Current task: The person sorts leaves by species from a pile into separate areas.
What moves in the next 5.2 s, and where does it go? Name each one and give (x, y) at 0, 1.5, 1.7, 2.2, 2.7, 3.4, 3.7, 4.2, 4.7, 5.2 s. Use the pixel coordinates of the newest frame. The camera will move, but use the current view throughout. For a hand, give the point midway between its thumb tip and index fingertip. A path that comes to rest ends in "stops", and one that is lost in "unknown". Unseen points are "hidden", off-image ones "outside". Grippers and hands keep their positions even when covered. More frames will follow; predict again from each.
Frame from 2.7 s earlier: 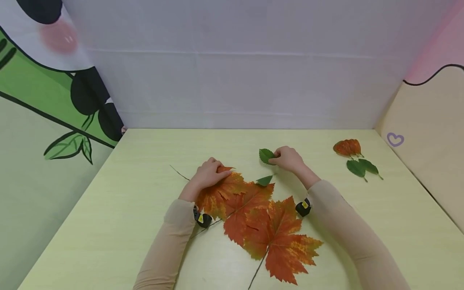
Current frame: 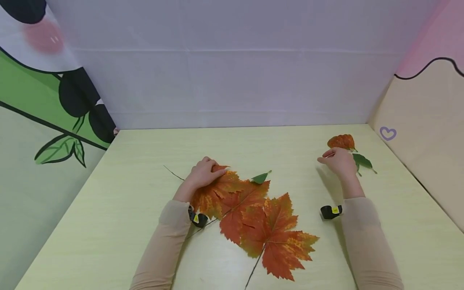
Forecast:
narrow green leaf: (260, 178) (258, 177) (257, 177) (266, 174) (269, 175) (304, 159) (319, 159) (324, 162) stops
right hand: (314, 159) (253, 180) (252, 179) (259, 168) (269, 174) (302, 165) (316, 167) (324, 169) (321, 166) (297, 175)

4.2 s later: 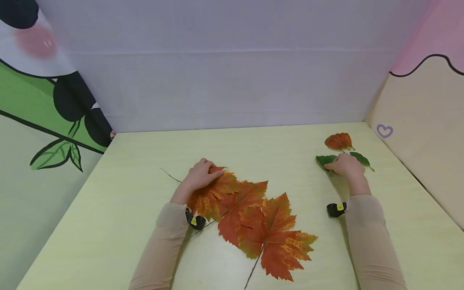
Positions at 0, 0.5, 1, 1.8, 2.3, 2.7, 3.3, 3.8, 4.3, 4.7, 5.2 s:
yellow-orange maple leaf: (212, 193) (212, 193) (210, 191) (204, 189) (198, 176) (189, 167) (164, 156) (156, 157) stops
left hand: (214, 171) (214, 171) (212, 169) (200, 168) (186, 155) (169, 150) (136, 147) (128, 148) (125, 152) (128, 149) (182, 151)
right hand: (321, 168) (318, 165) (294, 174) (270, 199) (268, 200) (280, 196) (282, 207) (276, 204) stops

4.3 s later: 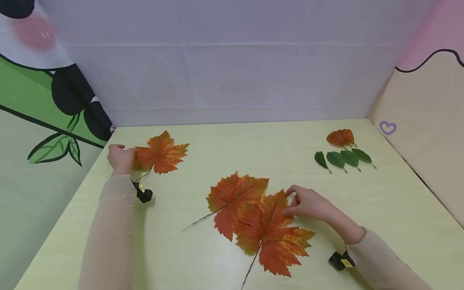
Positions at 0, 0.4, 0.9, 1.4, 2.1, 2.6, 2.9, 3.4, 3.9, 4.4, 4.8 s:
red-orange maple leaf: (234, 199) (234, 199) (234, 199) (234, 199) (231, 202) (228, 193) (219, 186) (213, 171) (210, 157) (208, 150) (210, 151)
large orange maple leaf: (271, 230) (271, 230) (271, 230) (271, 230) (274, 225) (275, 220) (275, 218) (276, 217) (275, 217) (274, 217) (271, 221)
left hand: (124, 147) (127, 144) (181, 146) (225, 167) (234, 182) (225, 173) (215, 166) (203, 152) (197, 139) (192, 134) (193, 136)
right hand: (276, 204) (275, 203) (276, 201) (275, 205) (279, 203) (281, 196) (283, 192) (283, 191) stops

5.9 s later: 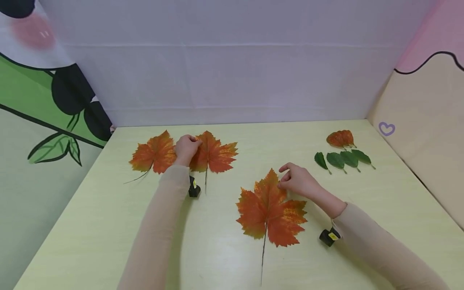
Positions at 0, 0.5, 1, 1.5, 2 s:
large orange maple leaf: (270, 210) (269, 190) (272, 169) (266, 156) (263, 151)
right hand: (272, 178) (267, 164) (265, 144) (261, 133) (261, 129)

